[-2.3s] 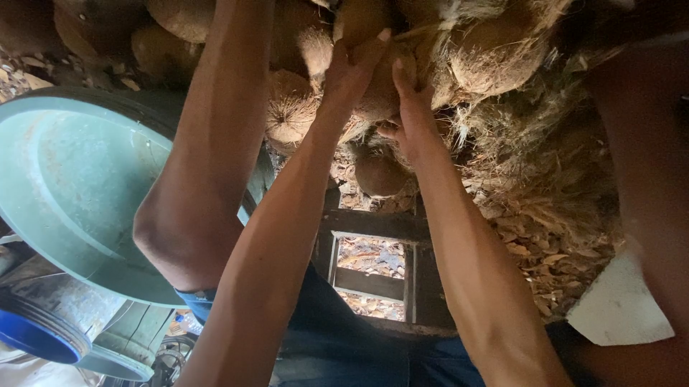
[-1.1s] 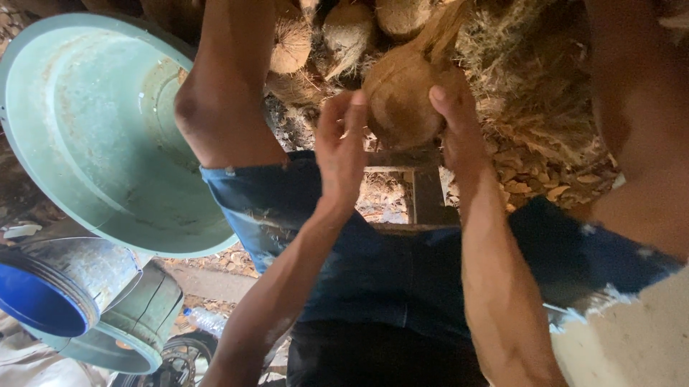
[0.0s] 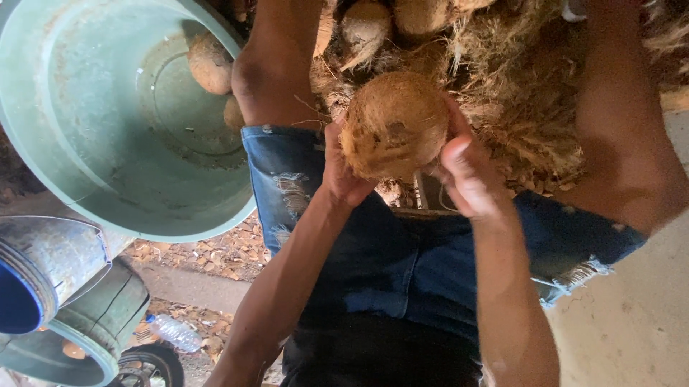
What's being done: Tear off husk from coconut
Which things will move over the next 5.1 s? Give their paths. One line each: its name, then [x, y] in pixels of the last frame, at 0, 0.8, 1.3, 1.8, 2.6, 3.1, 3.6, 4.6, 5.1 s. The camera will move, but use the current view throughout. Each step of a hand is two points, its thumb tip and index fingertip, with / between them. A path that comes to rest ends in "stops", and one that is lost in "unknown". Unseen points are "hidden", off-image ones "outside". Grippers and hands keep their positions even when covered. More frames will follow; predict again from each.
brown coconut with husk tuft: [395, 124] [418, 161] [405, 132] [378, 118] [408, 174] [400, 146] [395, 145] [391, 143] [382, 136]
long clump of husk fibers: hidden hidden hidden hidden hidden [465, 88] [460, 85] [463, 71] [470, 67]
left hand: [338, 108]/[382, 100] [367, 124]/[417, 125] [363, 115]/[386, 104] [293, 110]/[343, 84] [366, 129]/[414, 140] [355, 117]/[395, 113] [354, 109]/[396, 106] [351, 109]/[392, 108] [340, 105]/[382, 99]
right hand: [460, 133]/[434, 89] [420, 175]/[433, 94] [441, 121]/[450, 88] [433, 191]/[447, 119] [445, 157]/[452, 100] [460, 116]/[466, 127] [455, 111]/[465, 116] [457, 91]/[458, 118] [466, 80]/[464, 109]

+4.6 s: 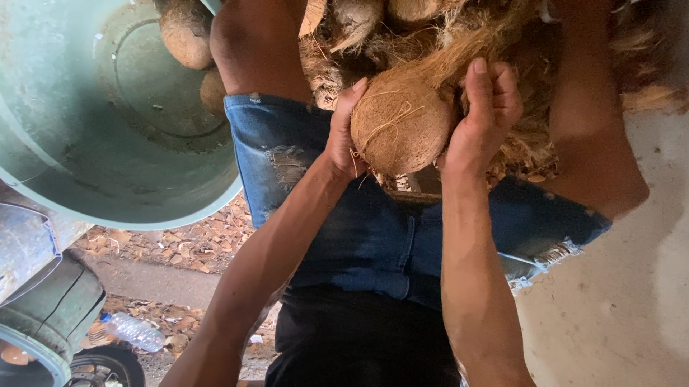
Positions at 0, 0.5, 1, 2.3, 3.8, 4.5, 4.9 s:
brown coconut with husk tuft: [402, 120] [395, 112] [392, 105] [395, 105] [400, 115] [431, 154] [411, 162]
long clump of husk fibers: [487, 45] [498, 40] [527, 46] [516, 23] hidden hidden hidden
left hand: [361, 83]/[400, 85] [348, 79]/[390, 76] [341, 73]/[385, 69] [349, 75]/[386, 75] [358, 75]/[389, 84] [374, 110]/[418, 99] [386, 114]/[411, 118]
right hand: [479, 66]/[476, 94] [494, 53]/[486, 84] [519, 51]/[501, 81] [519, 39]/[510, 39] [478, 71]/[443, 58] [480, 156]/[464, 132] [490, 174]/[474, 120]

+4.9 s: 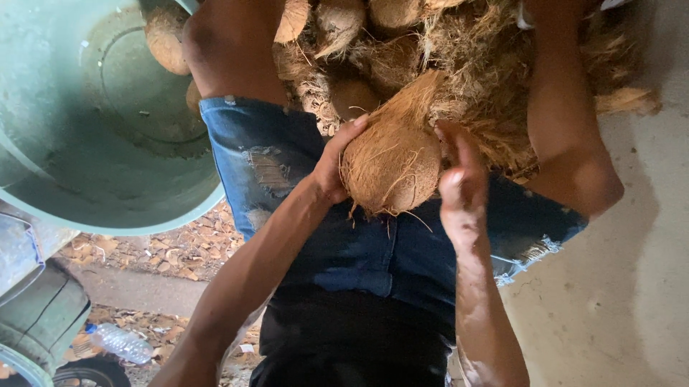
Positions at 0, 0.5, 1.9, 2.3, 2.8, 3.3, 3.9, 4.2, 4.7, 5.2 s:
brown coconut with husk tuft: [392, 162] [394, 158] [375, 111] [368, 101] [367, 119] stops
left hand: [365, 115]/[392, 119] [369, 114]/[393, 119] [324, 91]/[384, 87] [320, 102]/[363, 93] [307, 83]/[374, 83] [324, 89]/[369, 85] [326, 88]/[369, 85] [328, 83]/[367, 79] [322, 83]/[366, 82] [326, 85]/[370, 87]
right hand: [461, 169]/[448, 118] [449, 99]/[447, 105] [394, 157]/[405, 103] [361, 201]/[379, 112] [371, 206]/[370, 183] [400, 188]/[389, 173] [387, 182]/[391, 189] [398, 170]/[391, 172] [397, 164]/[391, 158] [395, 167]/[389, 162]

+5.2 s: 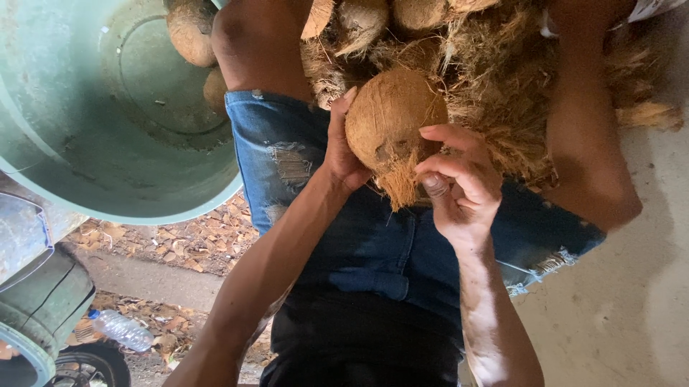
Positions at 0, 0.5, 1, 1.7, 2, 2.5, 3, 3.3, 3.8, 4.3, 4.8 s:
brown coconut with husk tuft: [396, 123] [398, 121] [406, 132] [412, 134] [412, 133] [408, 141] [408, 143] [408, 138] [408, 135] [410, 137] [401, 127]
small strip of husk fibers: hidden hidden hidden hidden hidden hidden hidden hidden hidden [452, 159] [485, 140]
left hand: [353, 86]/[395, 91] [357, 90]/[404, 93] [374, 93]/[405, 99] [377, 96]/[407, 100] [375, 96]/[406, 100] [373, 101]/[410, 112] [376, 100]/[409, 109] [379, 100]/[412, 108] [378, 96]/[414, 104] [379, 100]/[416, 105] [357, 87]/[406, 92]
right hand: [426, 174]/[417, 168] [429, 170]/[410, 169] [408, 184]/[413, 177] [466, 153]/[447, 164] [467, 146]/[452, 159] [414, 181]/[396, 162] [411, 190]/[404, 167] [424, 164]/[412, 165] [443, 149]/[423, 153] [468, 150]/[440, 148] [513, 122]/[482, 122]

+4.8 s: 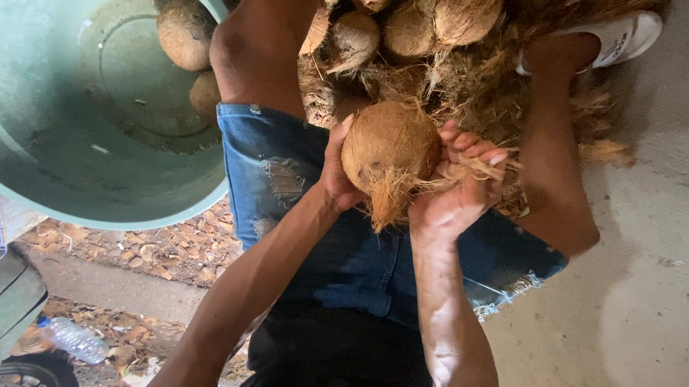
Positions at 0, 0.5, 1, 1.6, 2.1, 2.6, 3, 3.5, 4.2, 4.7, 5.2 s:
brown coconut with husk tuft: [391, 151] [371, 141] [379, 143] [382, 149] [384, 155] [385, 156] [392, 156] [392, 160] [401, 164] stops
small strip of husk fibers: [472, 172] [513, 150] [536, 109] [511, 64] hidden hidden hidden hidden hidden hidden hidden
left hand: [353, 110]/[396, 117] [343, 95]/[386, 101] [352, 101]/[385, 110] [354, 102]/[384, 115] [349, 112]/[382, 126] [355, 110]/[384, 131] [367, 111]/[391, 124] [371, 118]/[393, 126] stops
right hand: [498, 158]/[469, 155] [511, 159]/[495, 149] [522, 107]/[515, 107] [510, 69]/[514, 66] [489, 64]/[486, 59] [472, 83]/[477, 84] [464, 86]/[465, 87] [440, 197]/[435, 185] [401, 225]/[398, 220] [419, 204]/[413, 202] [435, 189]/[433, 191]

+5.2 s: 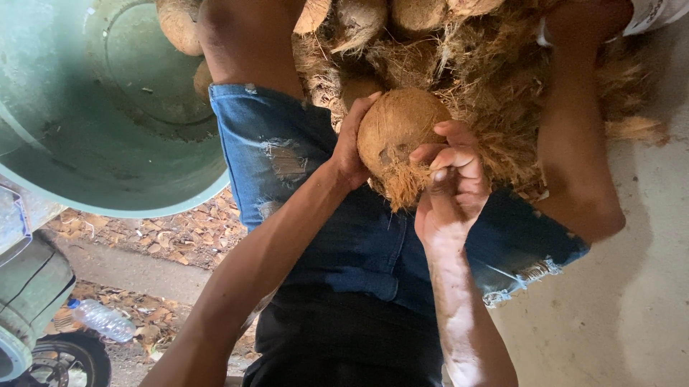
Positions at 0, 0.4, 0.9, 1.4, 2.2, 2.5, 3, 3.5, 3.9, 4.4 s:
brown coconut with husk tuft: [405, 138] [405, 136] [407, 142] [409, 135] [412, 140] [412, 139] [409, 138] [403, 136] [399, 135] [390, 125]
thin wisp of husk fibers: hidden hidden hidden hidden hidden [450, 176] [462, 169] [477, 169] [519, 163] [572, 123]
left hand: [380, 93]/[404, 103] [379, 91]/[406, 101] [380, 96]/[406, 105] [380, 94]/[411, 104] [388, 98]/[416, 110] [388, 98]/[415, 108] [382, 94]/[412, 105] [370, 94]/[407, 101] [359, 92]/[397, 100] [356, 83]/[397, 89]
right hand: [440, 168]/[438, 170] [418, 199]/[410, 174] [411, 186]/[404, 185] [424, 177]/[408, 187] [467, 164]/[433, 176] [485, 157]/[450, 173] [510, 149]/[480, 165] [505, 146]/[504, 154] [531, 153]/[552, 144] [605, 107]/[595, 104]

